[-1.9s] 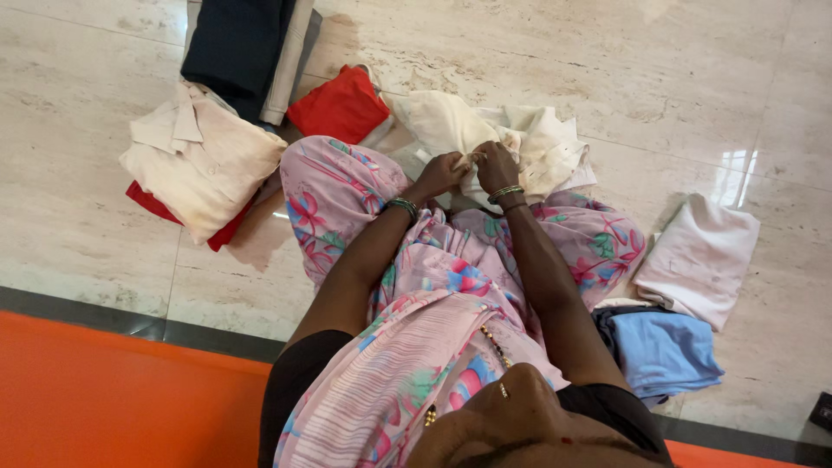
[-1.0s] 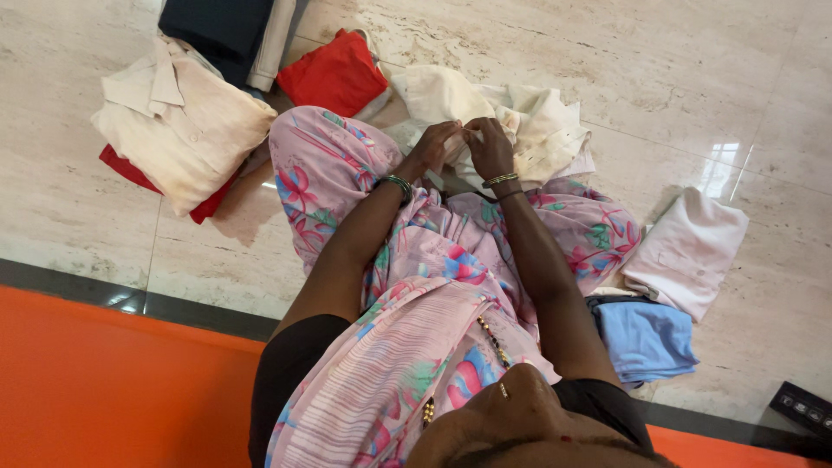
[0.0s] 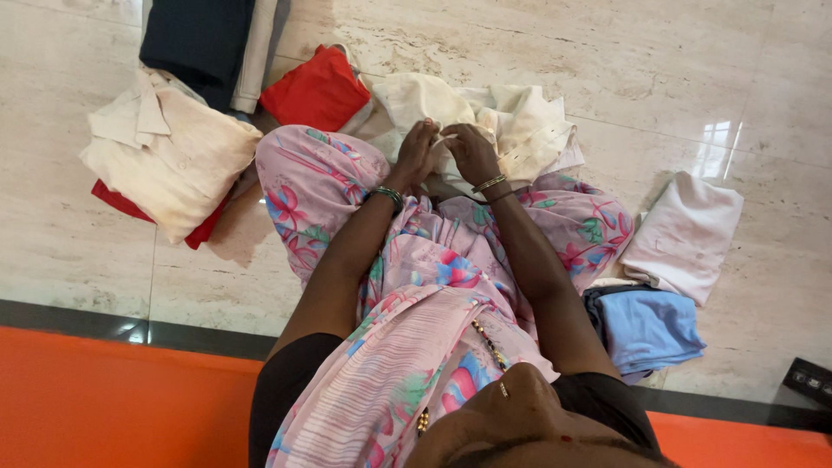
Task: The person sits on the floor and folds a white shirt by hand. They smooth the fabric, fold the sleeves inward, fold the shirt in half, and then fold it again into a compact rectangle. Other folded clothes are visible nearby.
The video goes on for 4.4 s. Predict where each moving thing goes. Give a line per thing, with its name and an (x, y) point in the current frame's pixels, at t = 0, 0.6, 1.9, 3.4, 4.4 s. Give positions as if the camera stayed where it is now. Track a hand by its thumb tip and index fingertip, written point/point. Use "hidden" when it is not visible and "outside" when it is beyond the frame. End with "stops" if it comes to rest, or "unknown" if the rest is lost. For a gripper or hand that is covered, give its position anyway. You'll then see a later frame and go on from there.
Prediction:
off-white collared shirt: (478, 120) (480, 142) (464, 140) (480, 113) (461, 122)
left hand: (429, 117)/(438, 126) (439, 178)/(440, 165) (443, 179)/(439, 169) (416, 56)/(411, 26) (409, 73)/(399, 24)
right hand: (447, 142)/(447, 133) (574, 125)/(595, 126) (507, 116)/(517, 116) (589, 73)/(584, 72) (548, 91)/(561, 65)

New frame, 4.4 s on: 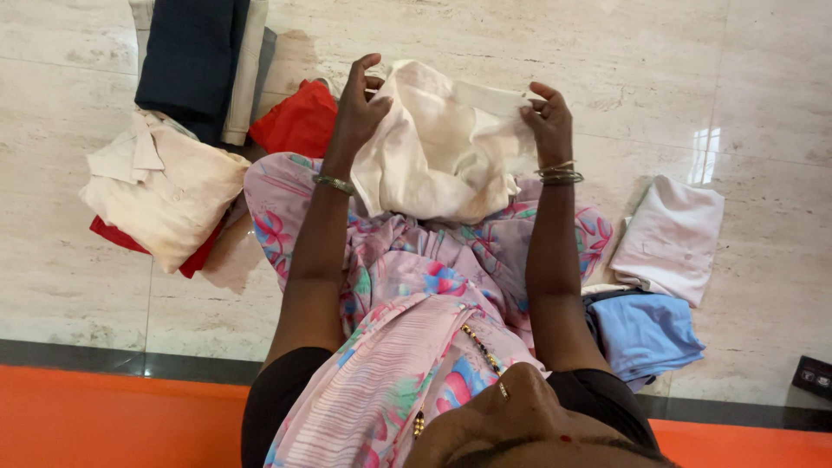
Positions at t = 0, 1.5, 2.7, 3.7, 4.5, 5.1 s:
off-white collared shirt: (442, 146) (425, 156) (433, 149) stops
left hand: (388, 104)/(376, 61) (407, 134)/(401, 125) (429, 172)/(426, 160) (426, 172)/(427, 164) (430, 172)/(430, 172) (426, 167)/(426, 169)
right hand: (522, 111)/(532, 86) (460, 140)/(469, 118) (458, 155)/(454, 153) (434, 175)/(438, 171) (434, 174)/(436, 169) (434, 173)/(432, 169)

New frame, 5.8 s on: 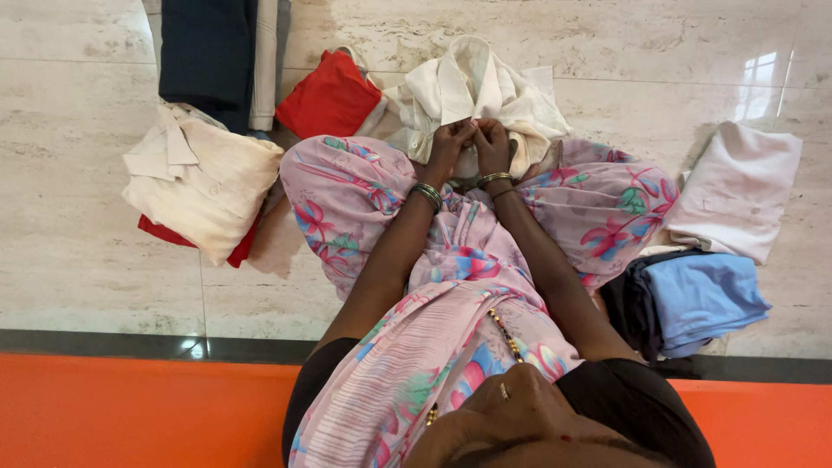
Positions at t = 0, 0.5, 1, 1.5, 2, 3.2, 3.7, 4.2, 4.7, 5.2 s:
left hand: (473, 121)/(476, 126) (468, 119)/(472, 124) (462, 113)/(466, 114) (451, 117)/(445, 108) (448, 108)/(445, 108) (434, 104)/(438, 106) (451, 114)/(453, 106) stops
right hand: (475, 124)/(475, 124) (477, 124)/(479, 118) (476, 128)/(477, 123) (489, 101)/(491, 96) (485, 108)/(489, 104) (468, 111)/(475, 118) (467, 112)/(474, 113) stops

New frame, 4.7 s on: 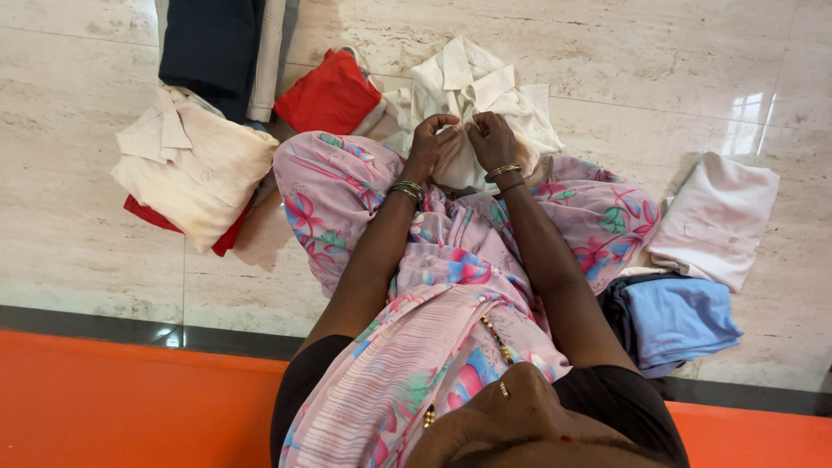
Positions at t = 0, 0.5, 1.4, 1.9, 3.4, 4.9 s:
left hand: (456, 127)/(455, 122) (456, 126)/(456, 121) (455, 129)/(452, 117) (450, 129)/(450, 122) (441, 112)/(439, 104) (415, 116)/(412, 117)
right hand: (468, 126)/(477, 123) (466, 127)/(473, 122) (459, 132)/(461, 121) (454, 140)/(456, 127) (487, 117)/(493, 109) (471, 126)/(470, 120)

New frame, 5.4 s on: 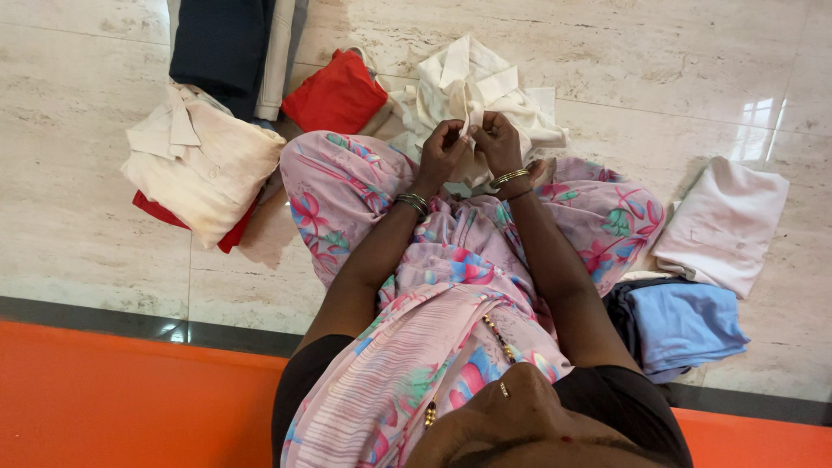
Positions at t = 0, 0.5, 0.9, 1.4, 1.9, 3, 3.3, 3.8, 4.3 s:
left hand: (465, 138)/(463, 127) (449, 127)/(454, 115) (450, 122)/(448, 108) (455, 127)/(454, 121) (452, 125)/(452, 121) (453, 127)/(447, 115) (443, 117)/(444, 109) (457, 128)/(451, 114) (441, 113)/(431, 117)
right hand: (473, 128)/(476, 123) (473, 121)/(475, 112) (471, 121)/(473, 108) (466, 123)/(475, 105) (471, 123)/(474, 103) (467, 130)/(462, 110) (453, 147)/(463, 134) (481, 123)/(483, 114) (469, 131)/(475, 112)

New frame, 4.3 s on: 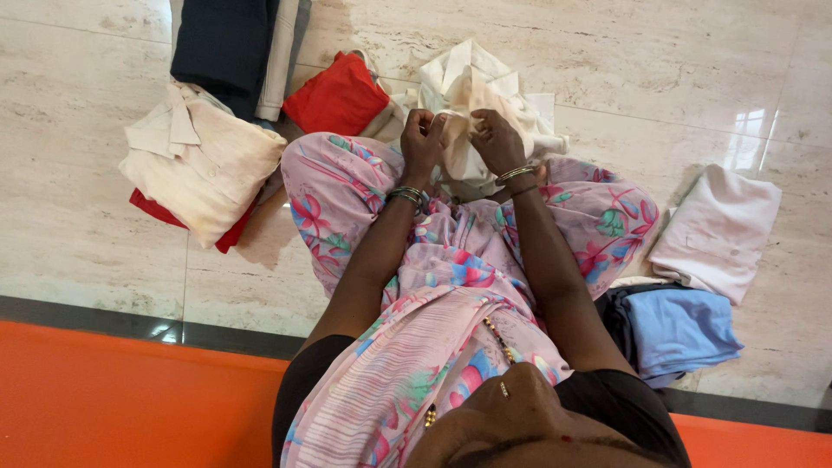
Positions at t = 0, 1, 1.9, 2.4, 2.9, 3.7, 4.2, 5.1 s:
off-white collared shirt: (476, 109) (473, 116) (448, 113) (450, 116) (457, 117) (441, 104) stops
left hand: (442, 116)/(432, 120) (431, 104)/(429, 96) (483, 124)/(482, 130) (464, 102)/(463, 113) (465, 105)/(463, 104) (475, 126)/(471, 104) (466, 121)/(464, 110) (472, 119)/(470, 107)
right hand: (470, 135)/(476, 116) (512, 122)/(508, 116) (488, 126)/(487, 113) (482, 122)/(485, 114) (516, 112)/(516, 112) (486, 120)/(487, 118) (480, 121)/(481, 118) (484, 117)/(481, 114)

